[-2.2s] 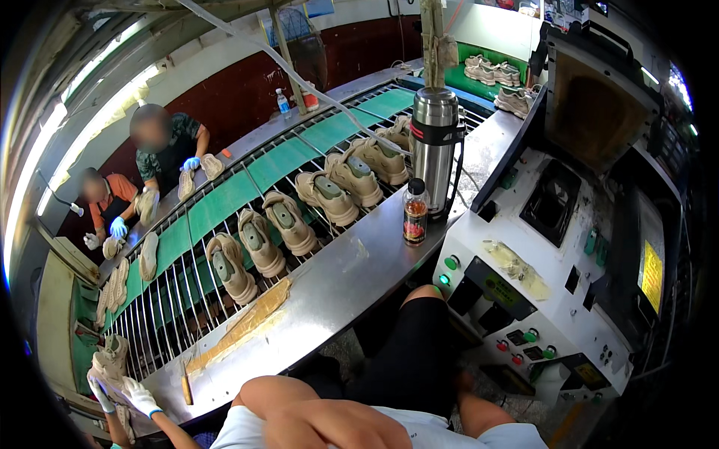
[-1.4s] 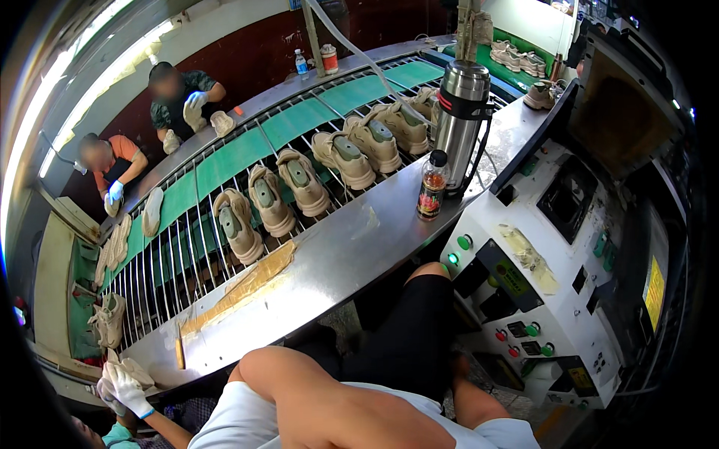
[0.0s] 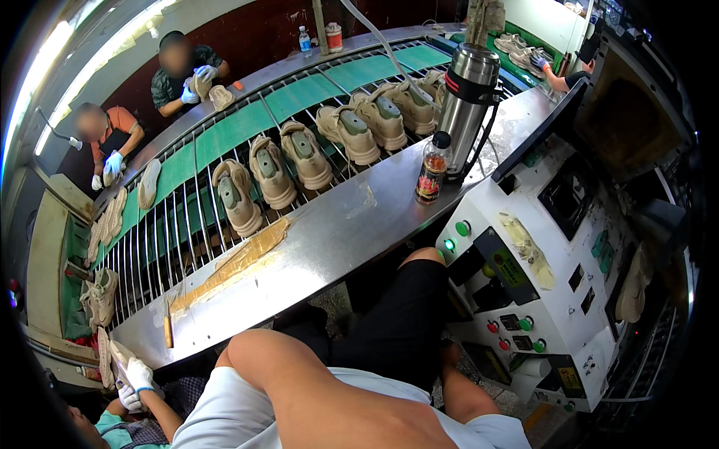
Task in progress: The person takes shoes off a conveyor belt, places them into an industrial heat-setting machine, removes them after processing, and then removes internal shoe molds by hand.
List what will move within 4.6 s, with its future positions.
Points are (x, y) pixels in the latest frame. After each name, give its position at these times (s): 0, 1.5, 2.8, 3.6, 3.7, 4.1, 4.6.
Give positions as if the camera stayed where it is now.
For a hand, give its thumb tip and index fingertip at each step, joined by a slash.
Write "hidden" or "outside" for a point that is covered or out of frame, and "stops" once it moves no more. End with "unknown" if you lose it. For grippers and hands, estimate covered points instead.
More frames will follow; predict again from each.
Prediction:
left hand: outside (406, 353)/(380, 322) outside outside outside outside outside

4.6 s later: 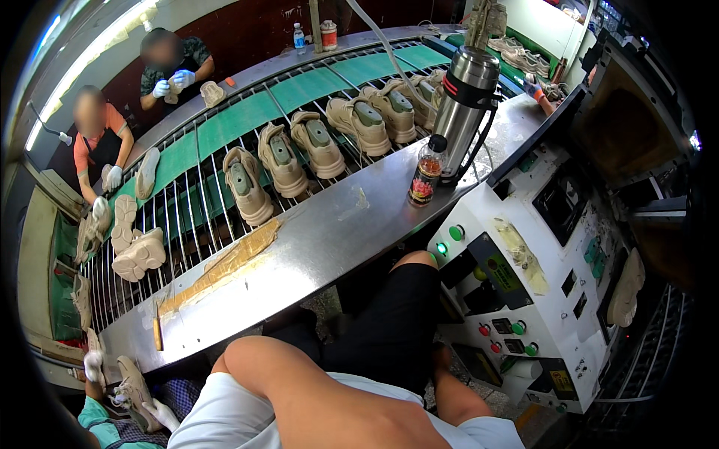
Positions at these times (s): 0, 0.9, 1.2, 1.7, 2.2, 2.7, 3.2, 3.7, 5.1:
beige sneaker with green last: (139, 255) (139, 255) (139, 255) (139, 255) (139, 255) (134, 257) (144, 257) (188, 273) (575, 203)
left hand: outside outside outside outside outside (168, 253)/(148, 244) (151, 250)/(150, 262) (178, 312)/(202, 274) (314, 285)/(315, 287)
right hand: (428, 346)/(431, 347) (428, 344)/(431, 347) (427, 346)/(431, 348) (428, 344)/(431, 348) (431, 344)/(436, 344) (443, 338)/(446, 338) (450, 324)/(450, 327) (333, 296)/(331, 274) (570, 184)/(593, 187)

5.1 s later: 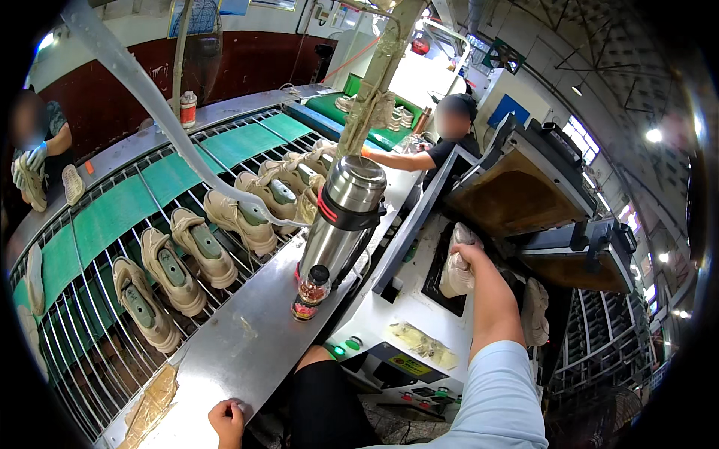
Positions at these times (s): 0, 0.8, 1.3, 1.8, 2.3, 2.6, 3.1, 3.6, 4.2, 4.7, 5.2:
beige sneaker with green last: (536, 312) (536, 312) (537, 305) (540, 304) (525, 356) (350, 381) (154, 448) (123, 387) (107, 361) stops
left hand: (232, 404)/(232, 405) (249, 383)/(244, 377) (322, 363)/(326, 359) (239, 401)/(243, 401) (365, 433)/(364, 411) outside/(304, 411) outside (147, 409)/(122, 409) (122, 380)/(100, 378) (123, 385)/(99, 382) (124, 381)/(98, 376)
right hand: (452, 251)/(475, 243) (440, 285)/(460, 266) (518, 322)/(537, 312) (529, 315)/(550, 309) (498, 370)/(505, 363) (373, 403)/(364, 378) outside (316, 414)/(315, 413) (324, 410)/(322, 411) (336, 407)/(337, 405) (331, 409)/(329, 404)

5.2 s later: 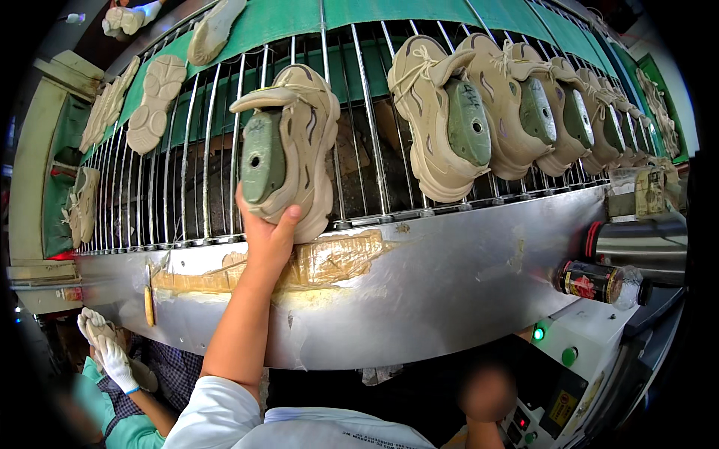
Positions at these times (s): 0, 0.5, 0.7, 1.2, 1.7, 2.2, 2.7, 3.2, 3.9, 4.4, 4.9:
beige sneaker with green last: (288, 152) (313, 119) (327, 111) stops
beige sneaker with green last: (155, 103) (155, 103) (155, 103) (165, 92) (128, 190) (301, 409) outside hidden hidden hidden hidden
left hand: (300, 205)/(251, 172) (315, 190)/(278, 148) (254, 177)/(240, 147) (179, 125)/(166, 92) (117, 203)/(114, 179) (244, 410)/(313, 380) (468, 418)/(468, 412) (472, 400)/(472, 397) (484, 414)/(485, 406) (496, 441)/(497, 436) (332, 312)/(332, 306)
right hand: (481, 376)/(484, 369) (479, 368)/(480, 366) (481, 365)/(482, 362) (481, 368)/(483, 365) (472, 363)/(477, 356) (438, 420)/(459, 384) outside unknown

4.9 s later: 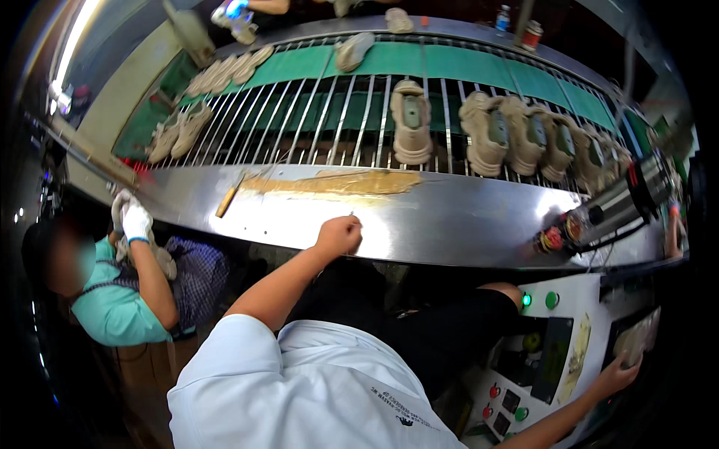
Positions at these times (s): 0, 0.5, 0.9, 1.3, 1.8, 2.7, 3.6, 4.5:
beige sneaker with green last: (637, 339) (640, 338) (627, 383) (510, 254) (335, 117) (376, 117) stops
left hand: (360, 230)/(361, 228) (323, 230)/(323, 227) (362, 243)/(362, 233) (402, 260)/(445, 211) (320, 114)/(320, 97) (293, 201)/(291, 205) (289, 213)/(286, 218) (289, 212)/(286, 215)
right hand: (627, 353)/(640, 357) (652, 318)/(660, 332) (611, 378)/(615, 381) (503, 317)/(516, 276) (441, 313)/(450, 298) (390, 222)/(394, 209) (381, 206)/(382, 193) (466, 361)/(468, 361)

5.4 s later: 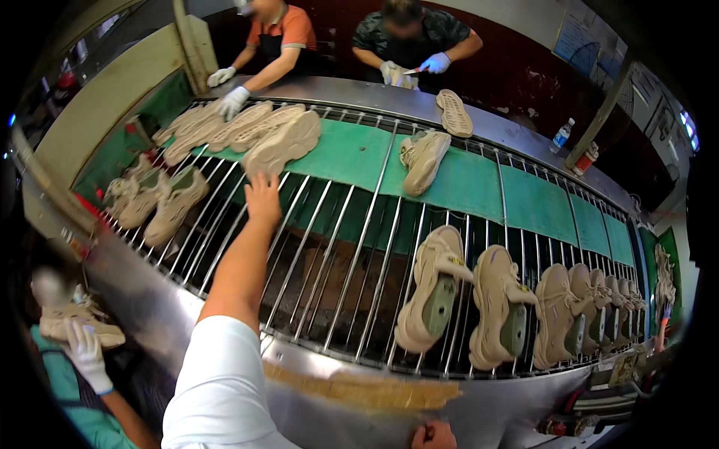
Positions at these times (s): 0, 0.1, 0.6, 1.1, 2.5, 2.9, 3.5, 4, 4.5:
beige sneaker with green last: (282, 145) (291, 136) (298, 142) outside hidden hidden hidden hidden hidden
left hand: (273, 202)/(272, 173) (267, 183)/(271, 155) (281, 171)/(276, 137) (302, 442)/(352, 420) (447, 439)/(445, 441) outside (438, 440)/(441, 441) outside outside
right hand: (422, 424)/(428, 421) (422, 427)/(427, 428) (422, 433)/(424, 438) outside/(449, 431) unknown

